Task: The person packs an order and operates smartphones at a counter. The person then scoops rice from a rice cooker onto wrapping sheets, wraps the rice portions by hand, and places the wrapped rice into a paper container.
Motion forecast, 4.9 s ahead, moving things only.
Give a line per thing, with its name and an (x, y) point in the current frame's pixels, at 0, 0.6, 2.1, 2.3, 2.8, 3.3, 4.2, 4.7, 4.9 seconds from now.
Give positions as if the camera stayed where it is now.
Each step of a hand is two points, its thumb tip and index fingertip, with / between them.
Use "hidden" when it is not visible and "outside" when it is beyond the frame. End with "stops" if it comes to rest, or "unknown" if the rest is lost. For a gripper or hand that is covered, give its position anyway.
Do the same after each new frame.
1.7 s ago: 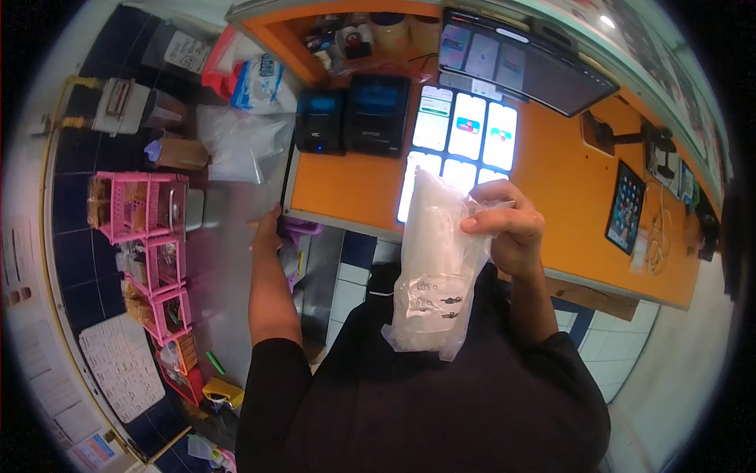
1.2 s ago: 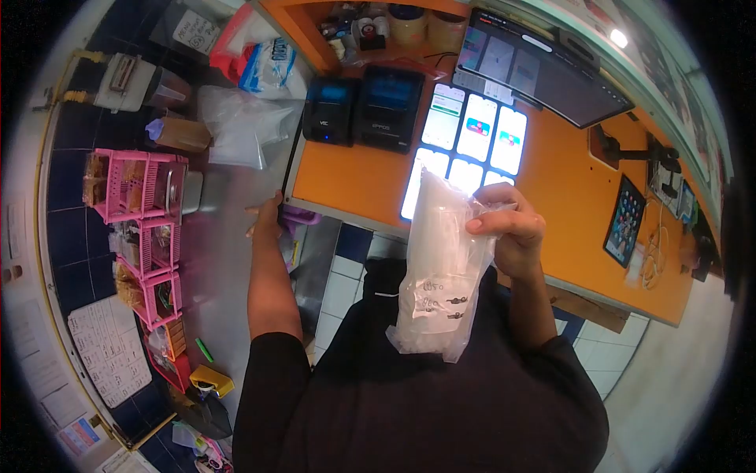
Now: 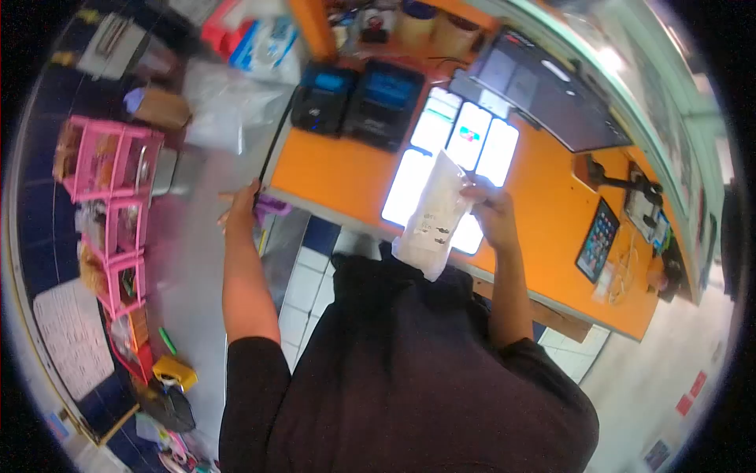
clear plastic bag with packed order: (435, 218) (549, 200) hidden hidden hidden hidden hidden hidden hidden
left hand: (252, 179)/(223, 198) (261, 199)/(230, 193) (315, 434)/(319, 428) (338, 462)/(343, 456) (355, 472)/(357, 468) outside outside outside outside
right hand: (467, 208)/(461, 196) (571, 213)/(578, 206) (243, 415)/(252, 414) (226, 461)/(229, 459) outside outside outside outside outside

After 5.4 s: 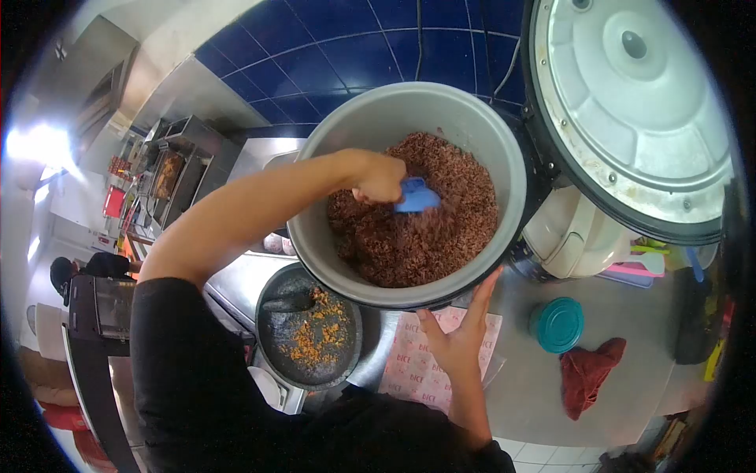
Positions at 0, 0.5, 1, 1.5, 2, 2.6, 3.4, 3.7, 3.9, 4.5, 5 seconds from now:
blue plastic rice scoop: (415, 196) (393, 158) (439, 222) (391, 252) (409, 144) (415, 193) (435, 245) (444, 191) (437, 179) (443, 254) (431, 223)
left hand: (396, 203)/(389, 199) (362, 162)/(375, 132) (393, 217)/(410, 194) (358, 239)/(380, 223) (380, 152)/(378, 147) (379, 220)/(384, 208) (388, 257)/(377, 260) (393, 193)/(414, 166) (403, 182)/(414, 159) (400, 264)/(407, 255) (385, 250)/(391, 247)

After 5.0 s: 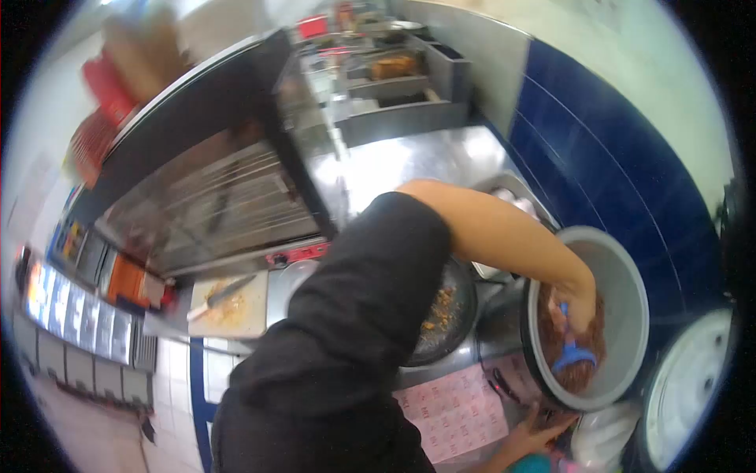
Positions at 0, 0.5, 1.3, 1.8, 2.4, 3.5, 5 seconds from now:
blue plastic rice scoop: (573, 352) (569, 340) (536, 350) (465, 367) (434, 414) (454, 412) (577, 304)
round portion of red rice: hidden hidden (570, 374) (509, 396) hidden hidden (452, 425)
left hand: (558, 343)/(556, 342) (592, 336)/(596, 332) (570, 346)/(561, 347) (499, 364)/(481, 376) (416, 424)/(440, 423) (425, 419)/(447, 426) (402, 415)/(419, 415)
right hand: (537, 402)/(576, 410) (536, 408)/(580, 418) (537, 410)/(578, 417) (439, 454)/(445, 468) (446, 452)/(441, 456) (440, 455)/(435, 463) outside

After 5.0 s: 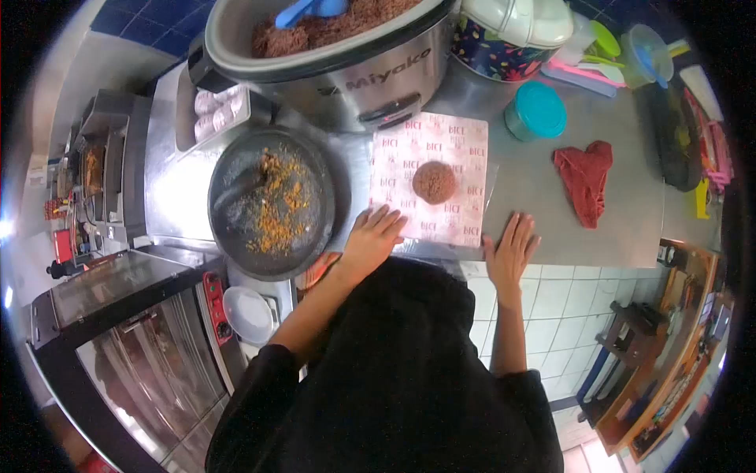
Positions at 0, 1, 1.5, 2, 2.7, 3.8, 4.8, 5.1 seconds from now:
pink printed rice wrapping sheet: (429, 180) (429, 180) (429, 180) (419, 187) (417, 187) (421, 183) (428, 152) (434, 163)
left hand: (397, 244)/(402, 223) (403, 243)/(418, 226) (410, 254)/(415, 241) (395, 239)/(401, 227) (403, 235)/(392, 233) (371, 198)/(371, 205) (449, 172)/(430, 135) (424, 163)/(427, 148)
right hand: (510, 231)/(544, 217) (521, 233)/(543, 218) (474, 231)/(481, 217) (449, 230)/(447, 223) (436, 233)/(440, 226) (470, 189)/(481, 202) (458, 149)/(465, 125) (470, 180)/(466, 149)

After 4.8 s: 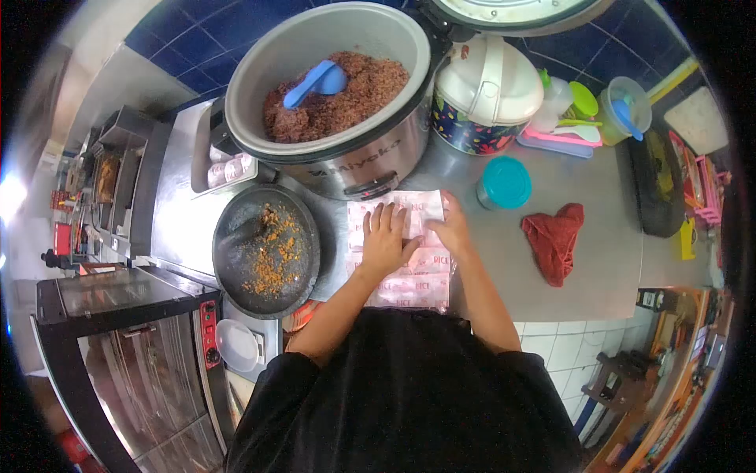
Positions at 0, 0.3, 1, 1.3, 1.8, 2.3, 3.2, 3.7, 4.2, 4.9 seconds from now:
pink printed rice wrapping sheet: (403, 221) (407, 231) (401, 250) (404, 253) (404, 255) (404, 256) (406, 253) (409, 244) (396, 289) (222, 157)
left hand: (418, 240)/(403, 208) (396, 232)/(398, 220) (395, 262)/(401, 252) (392, 280)/(398, 265) (374, 271)/(380, 263) (374, 273)/(378, 262) (385, 266)/(385, 245) (384, 263)/(387, 249) (386, 312)/(385, 299) (206, 159)/(206, 164)
right hand: (430, 219)/(439, 197) (437, 247)/(436, 219) (393, 292)/(395, 274) (416, 282)/(420, 267) (434, 273)/(427, 264) (432, 275)/(426, 264) (426, 262)/(423, 247) (422, 250)/(413, 242) (399, 264)/(380, 281) (264, 233)/(284, 202)

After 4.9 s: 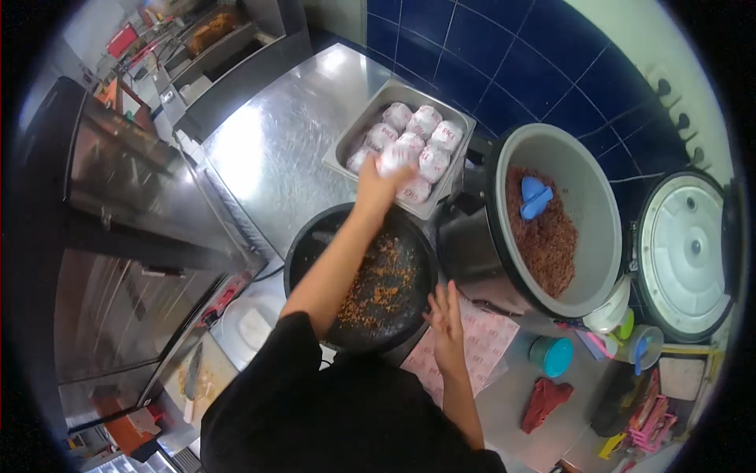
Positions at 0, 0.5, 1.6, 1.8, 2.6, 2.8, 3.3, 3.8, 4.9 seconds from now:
blue plastic rice scoop: (535, 197) (535, 197) (550, 175) (556, 203) (569, 227) (558, 241) (550, 280) (559, 230) (556, 268)
pink printed rice wrapping sheet: (397, 160) (416, 137) hidden hidden hidden hidden hidden hidden hidden
left hand: (414, 169)/(393, 161) (425, 138)/(397, 126) (546, 175)/(551, 163) (555, 192)/(553, 184) (575, 222)/(580, 216) (559, 234)/(555, 224) (556, 273)/(547, 263) (562, 224)/(547, 217) (559, 259)/(542, 258)
right hand: (438, 312)/(453, 284) (436, 339)/(450, 317) (515, 368)/(516, 354) (517, 363)/(518, 348) (512, 363)/(514, 349) (514, 365)/(515, 351) (512, 364)/(515, 349) (517, 365)/(519, 352) (507, 375)/(508, 368)

